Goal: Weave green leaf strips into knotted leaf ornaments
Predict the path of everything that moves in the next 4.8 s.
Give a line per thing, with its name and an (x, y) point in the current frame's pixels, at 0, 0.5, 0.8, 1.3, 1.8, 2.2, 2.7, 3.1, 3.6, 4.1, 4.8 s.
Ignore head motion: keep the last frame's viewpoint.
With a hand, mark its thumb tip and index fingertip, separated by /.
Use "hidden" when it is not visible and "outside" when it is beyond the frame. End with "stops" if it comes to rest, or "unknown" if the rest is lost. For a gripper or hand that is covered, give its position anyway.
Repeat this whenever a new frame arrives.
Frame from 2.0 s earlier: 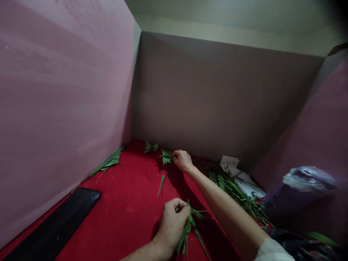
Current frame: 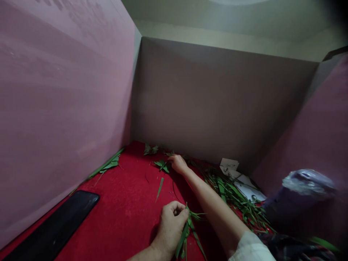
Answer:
knotted green leaf ornament: (162, 165) (162, 165) (162, 165) (161, 166) (162, 166) (161, 160) (160, 153) (159, 166) (159, 166) (163, 162) (169, 158)
right hand: (168, 162)/(168, 158) (165, 159)/(164, 156) (167, 161)/(166, 157) (164, 169)/(163, 163) (165, 159)/(165, 156) (161, 157)/(163, 153) (159, 161)/(159, 158) (167, 172)/(164, 172) (165, 169)/(166, 166) unknown

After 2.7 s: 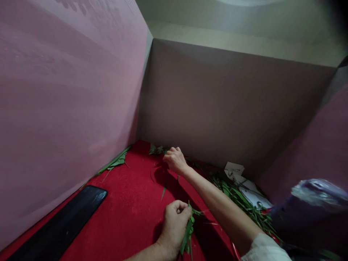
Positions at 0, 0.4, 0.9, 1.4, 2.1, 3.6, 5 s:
partly woven green leaf strips: (190, 222) (190, 222) (191, 222) (190, 222) (191, 223) (191, 224) (204, 237)
knotted green leaf ornament: (166, 154) (164, 166) (164, 166) (168, 163) (174, 158) (179, 158) (179, 158)
left hand: (193, 208)/(190, 213) (192, 207)/(190, 213) (193, 208)/(191, 213) (192, 207)/(190, 213) (192, 208)/(190, 213) (193, 208)/(191, 213) (214, 226)/(207, 227)
right hand: (165, 162)/(164, 158) (172, 172)/(169, 173) (170, 169)/(171, 167) unknown

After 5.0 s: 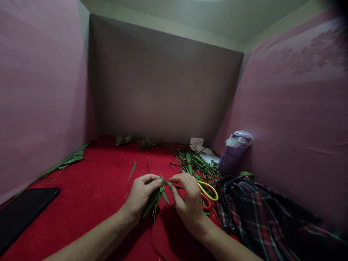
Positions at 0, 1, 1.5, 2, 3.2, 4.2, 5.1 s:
left hand: (165, 180)/(162, 184) (167, 182)/(164, 186) (167, 182)/(164, 186) (167, 182)/(164, 187) (169, 184)/(165, 189) stops
right hand: (170, 184)/(170, 185) (172, 183)/(171, 186) (170, 185)/(169, 188) (172, 184)/(171, 188) (169, 186)/(168, 182) (169, 181)/(171, 190) (170, 186)/(174, 194)

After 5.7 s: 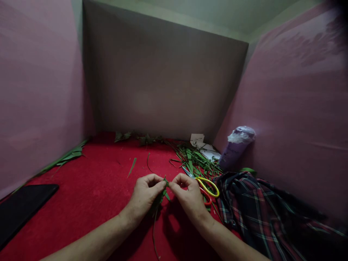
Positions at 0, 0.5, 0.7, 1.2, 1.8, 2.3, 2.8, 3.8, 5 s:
partly woven green leaf strips: (163, 191) (162, 191) (162, 190) (161, 190) (153, 179) (156, 176) (155, 175) (155, 175) (153, 184)
yellow and red handled scissors: (202, 186) (202, 186) (202, 186) (197, 183) (204, 177) (198, 195) (191, 197) (188, 199) (202, 184)
left hand: (168, 181)/(165, 187) (168, 180)/(165, 186) (168, 180)/(165, 185) (167, 179)/(164, 184) (160, 166)/(158, 169) (162, 160)/(159, 164) (158, 163)/(157, 165) (154, 168)/(154, 167) (158, 172)/(155, 175)
right hand: (171, 184)/(174, 191) (172, 181)/(173, 188) (175, 177)/(175, 182) (205, 182)/(205, 183) (198, 180)/(195, 167) (192, 203)/(192, 187) (180, 199)/(183, 188) (177, 197)/(180, 192) (167, 176)/(161, 177)

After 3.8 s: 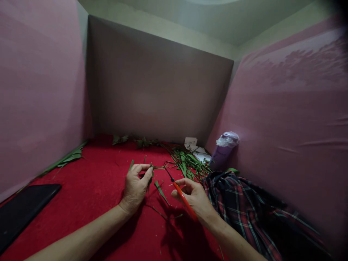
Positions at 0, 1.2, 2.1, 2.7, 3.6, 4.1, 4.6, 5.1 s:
partly woven green leaf strips: (152, 174) (150, 182) (154, 185) (155, 187) (157, 190) (158, 191) stops
yellow and red handled scissors: (179, 192) (189, 178) stops
left hand: (151, 168)/(152, 168) (155, 171)/(152, 175) (159, 175)/(157, 178) (160, 175)/(158, 179) (164, 179)/(161, 184) (164, 180)/(162, 185) (164, 181)/(163, 186) (162, 183)/(164, 188)
right hand: (171, 192)/(174, 188) (163, 175)/(157, 176) (161, 175)/(160, 177) (163, 177)/(162, 178) (164, 178)/(164, 185) (163, 180)/(164, 187) (164, 180)/(164, 187) (164, 177)/(164, 182)

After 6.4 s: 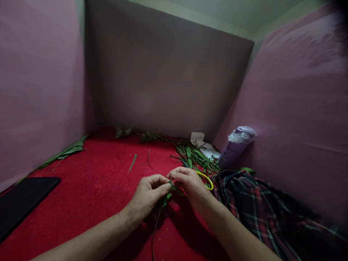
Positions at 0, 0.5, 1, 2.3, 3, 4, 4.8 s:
partly woven green leaf strips: (168, 194) (163, 190) (161, 187) (160, 188) (161, 189) (163, 191) (164, 191)
left hand: (175, 184)/(172, 189) (171, 180)/(169, 184) (168, 177)/(165, 181) (167, 176)/(163, 180) (169, 178)/(167, 183) (171, 180)/(169, 184) (167, 181)/(170, 187)
right hand: (170, 174)/(171, 178) (171, 171)/(169, 176) (169, 175)/(168, 174) (171, 171)/(171, 174) (168, 172)/(169, 175) (167, 181)/(172, 186) (168, 178)/(171, 183)

